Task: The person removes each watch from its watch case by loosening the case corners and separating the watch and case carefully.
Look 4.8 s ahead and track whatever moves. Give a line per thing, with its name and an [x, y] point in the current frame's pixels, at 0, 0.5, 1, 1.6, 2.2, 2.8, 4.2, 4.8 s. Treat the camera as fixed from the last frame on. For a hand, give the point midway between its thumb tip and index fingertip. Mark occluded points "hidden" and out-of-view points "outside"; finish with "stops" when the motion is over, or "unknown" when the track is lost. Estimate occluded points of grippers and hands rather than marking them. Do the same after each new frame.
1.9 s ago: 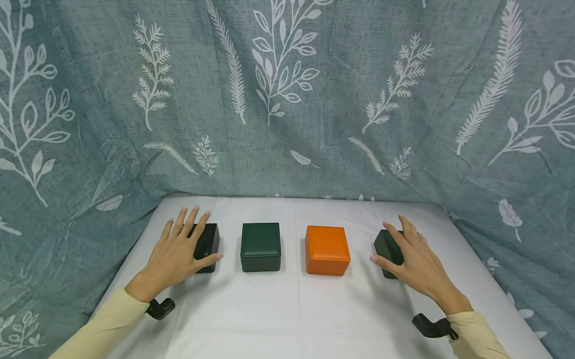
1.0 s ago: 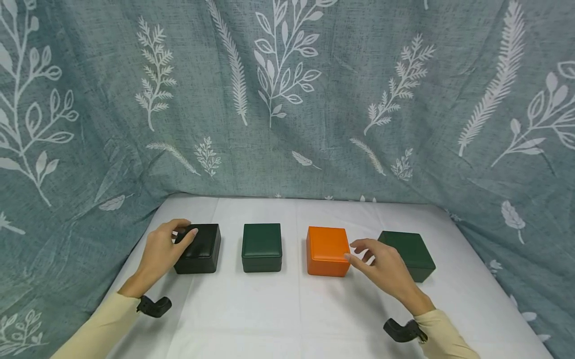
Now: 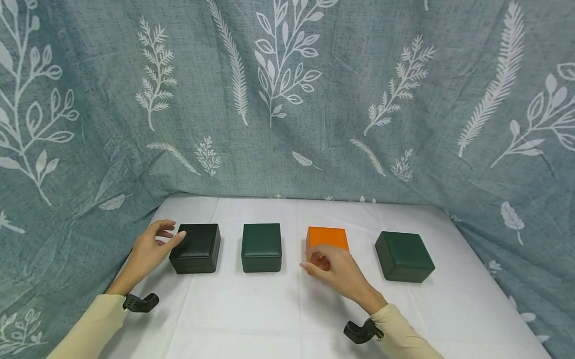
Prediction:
left hand: [190, 225] [187, 227] [189, 233] [192, 240] [193, 242] [194, 243] [193, 247] [194, 248]
right hand: [310, 259] [284, 263] [261, 266] [243, 269] [225, 264] [218, 253] [211, 242] [212, 242]

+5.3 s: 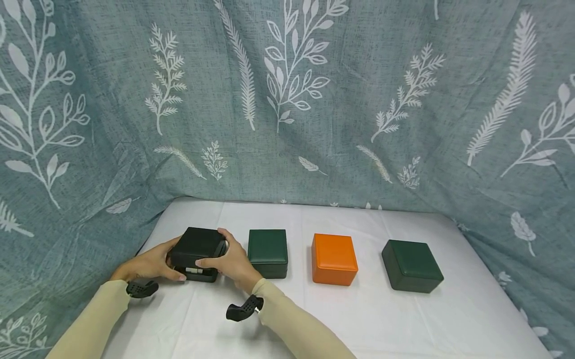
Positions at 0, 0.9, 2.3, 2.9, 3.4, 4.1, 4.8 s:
right hand: [217, 241] [218, 232] [222, 227] [225, 221] [230, 222] [228, 230] [224, 250]

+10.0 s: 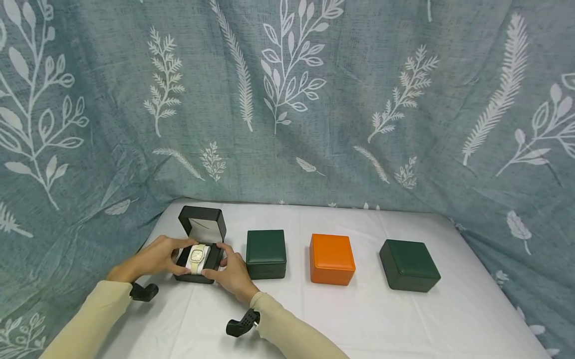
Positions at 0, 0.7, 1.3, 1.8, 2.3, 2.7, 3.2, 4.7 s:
right hand: [220, 255] [220, 254] [220, 254] [220, 254] [218, 256] [211, 254] [205, 254] [203, 252]

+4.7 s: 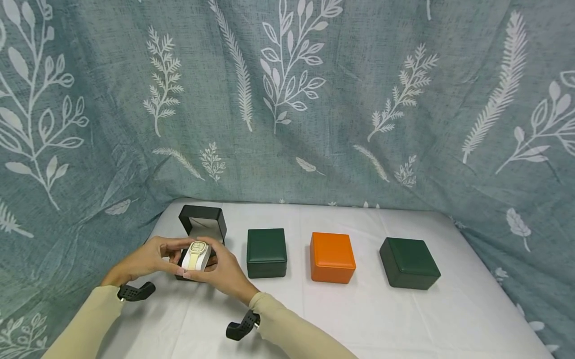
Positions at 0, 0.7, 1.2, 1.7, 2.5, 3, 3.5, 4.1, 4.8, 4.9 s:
cream wristwatch: [196, 253] [198, 253] [200, 254] [200, 254] [203, 256] [203, 260] [201, 268] [196, 279] [192, 290] [191, 292]
right hand: [203, 252] [205, 251] [206, 251] [207, 252] [209, 254] [208, 260] [206, 265] [203, 275] [200, 287] [199, 289]

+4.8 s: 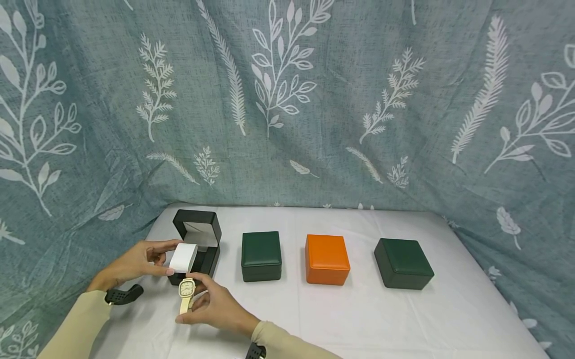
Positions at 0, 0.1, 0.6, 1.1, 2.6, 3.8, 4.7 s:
cream wristwatch: [186, 294] [185, 296] [182, 307] [182, 311] [179, 316] stops
right hand: [194, 291] [193, 293] [190, 301] [192, 301] [190, 300] [215, 264] [215, 258]

